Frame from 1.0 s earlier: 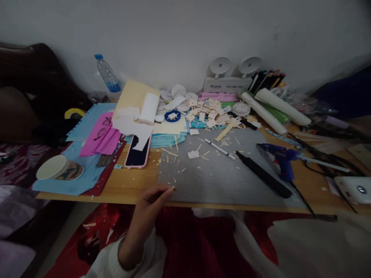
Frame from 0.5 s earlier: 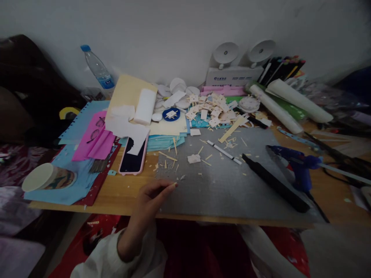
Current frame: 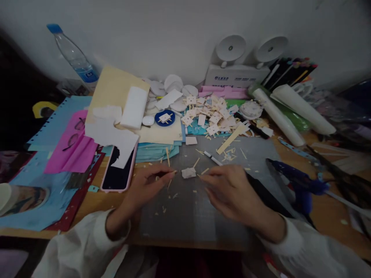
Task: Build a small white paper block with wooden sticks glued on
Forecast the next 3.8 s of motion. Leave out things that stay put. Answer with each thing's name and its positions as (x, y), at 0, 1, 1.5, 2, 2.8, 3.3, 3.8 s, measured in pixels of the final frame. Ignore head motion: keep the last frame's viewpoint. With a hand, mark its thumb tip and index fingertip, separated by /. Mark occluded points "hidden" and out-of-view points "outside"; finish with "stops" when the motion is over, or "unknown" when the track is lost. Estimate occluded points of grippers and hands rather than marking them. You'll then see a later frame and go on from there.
blue hot glue gun: (299, 184) (299, 184) (303, 182) (303, 160) (237, 181) stops
thin wooden stick: (174, 171) (184, 178) (184, 177) (185, 179) (186, 184) stops
left hand: (174, 174)/(176, 174) (181, 181)/(185, 177) (181, 181)/(184, 177) (182, 182)/(184, 178) (183, 186)/(185, 178) stops

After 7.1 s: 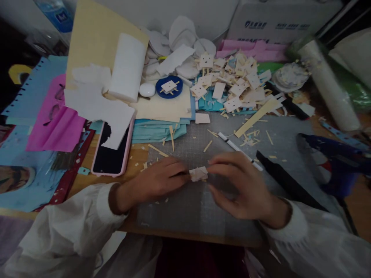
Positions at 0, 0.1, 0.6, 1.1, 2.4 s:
small white paper block: (198, 174) (198, 175) (205, 179) (202, 183) (199, 190)
thin wooden stick: hidden hidden (191, 176) (186, 181) (182, 189)
left hand: (187, 180)/(191, 180) (186, 180)/(191, 180) (188, 176)/(192, 169) (191, 182)/(186, 186) (194, 190)/(191, 188)
right hand: (206, 184)/(202, 167) (202, 184)/(198, 169) (207, 184)/(206, 173) (203, 189)/(202, 181) (199, 197)/(198, 190)

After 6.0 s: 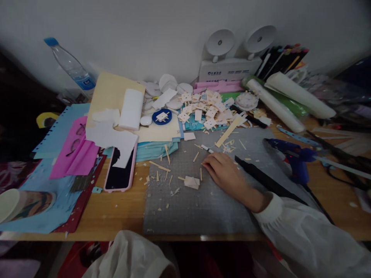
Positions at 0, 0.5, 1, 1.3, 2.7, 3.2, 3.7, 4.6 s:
blue hot glue gun: (294, 155) (294, 155) (294, 155) (294, 155) (334, 141) (246, 166) (245, 174) (247, 178)
thin wooden stick: hidden hidden hidden hidden (187, 169) (187, 173) (189, 178) (189, 179)
right hand: (205, 165)/(203, 166) (204, 165)/(203, 167) (210, 169)/(208, 167) (195, 198)/(195, 197) (299, 155)/(312, 155) (226, 168)/(235, 165) (226, 176)/(232, 169) (228, 179)/(234, 172)

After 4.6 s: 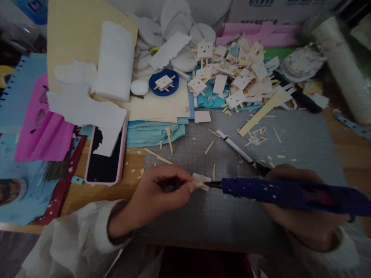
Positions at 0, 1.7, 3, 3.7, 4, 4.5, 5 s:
blue hot glue gun: (293, 195) (360, 155) stops
small white paper block: (202, 181) (202, 181) (200, 182) (201, 186) (203, 190) (204, 191) (205, 193)
thin wooden stick: (199, 184) (196, 197) (266, 168) (217, 189) (217, 192) (218, 193) (225, 197)
left hand: (195, 184)/(194, 190) (194, 207)/(193, 209) (224, 217)/(220, 188) (201, 193)/(208, 181) (203, 197)/(211, 185) (205, 199)/(212, 186) (206, 200)/(212, 188)
right hand: (254, 187)/(266, 180) outside (256, 181)/(254, 178) (218, 188)/(224, 193) (218, 191)/(227, 196) (217, 192)/(227, 197) (217, 196)/(216, 196)

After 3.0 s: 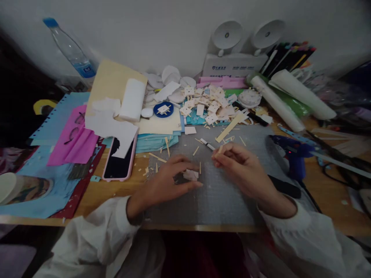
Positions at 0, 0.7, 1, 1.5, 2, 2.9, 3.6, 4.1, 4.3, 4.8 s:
small white paper block: (191, 175) (192, 179) (193, 180) (194, 179) (194, 180) (194, 178) (195, 175) (195, 176) (194, 175) (185, 184)
thin wooden stick: (220, 150) (199, 169) (199, 172) (200, 173) (204, 174) (204, 173) (209, 173) (206, 176) (205, 176) (199, 185)
left hand: (202, 185)/(201, 171) (190, 179)/(195, 170) (191, 180)/(196, 170) (193, 180)/(196, 170) (193, 181)/(196, 171) (194, 181)/(197, 170) (196, 178)/(197, 168) (195, 180)/(196, 171) (194, 179)/(194, 170) (178, 188)/(182, 175)
right hand: (214, 156)/(217, 158) (201, 172)/(206, 176) (201, 175)/(208, 179) (201, 177)/(208, 179) (201, 179)/(200, 178) (201, 178)/(200, 179) (210, 164)/(206, 163) (236, 141)/(233, 148) (243, 137)/(241, 149) (218, 154)/(215, 153)

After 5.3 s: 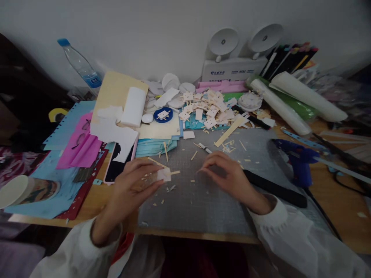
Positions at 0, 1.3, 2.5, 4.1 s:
small white paper block: (164, 175) (188, 171) stops
thin wooden stick: (175, 173) (200, 172) stops
thin wooden stick: (199, 171) (213, 179) (163, 191) hidden
left hand: (161, 180)/(161, 168) outside (156, 193)/(158, 203) (178, 193)/(182, 194)
right hand: (205, 168)/(205, 171) (214, 175)/(214, 177) unknown

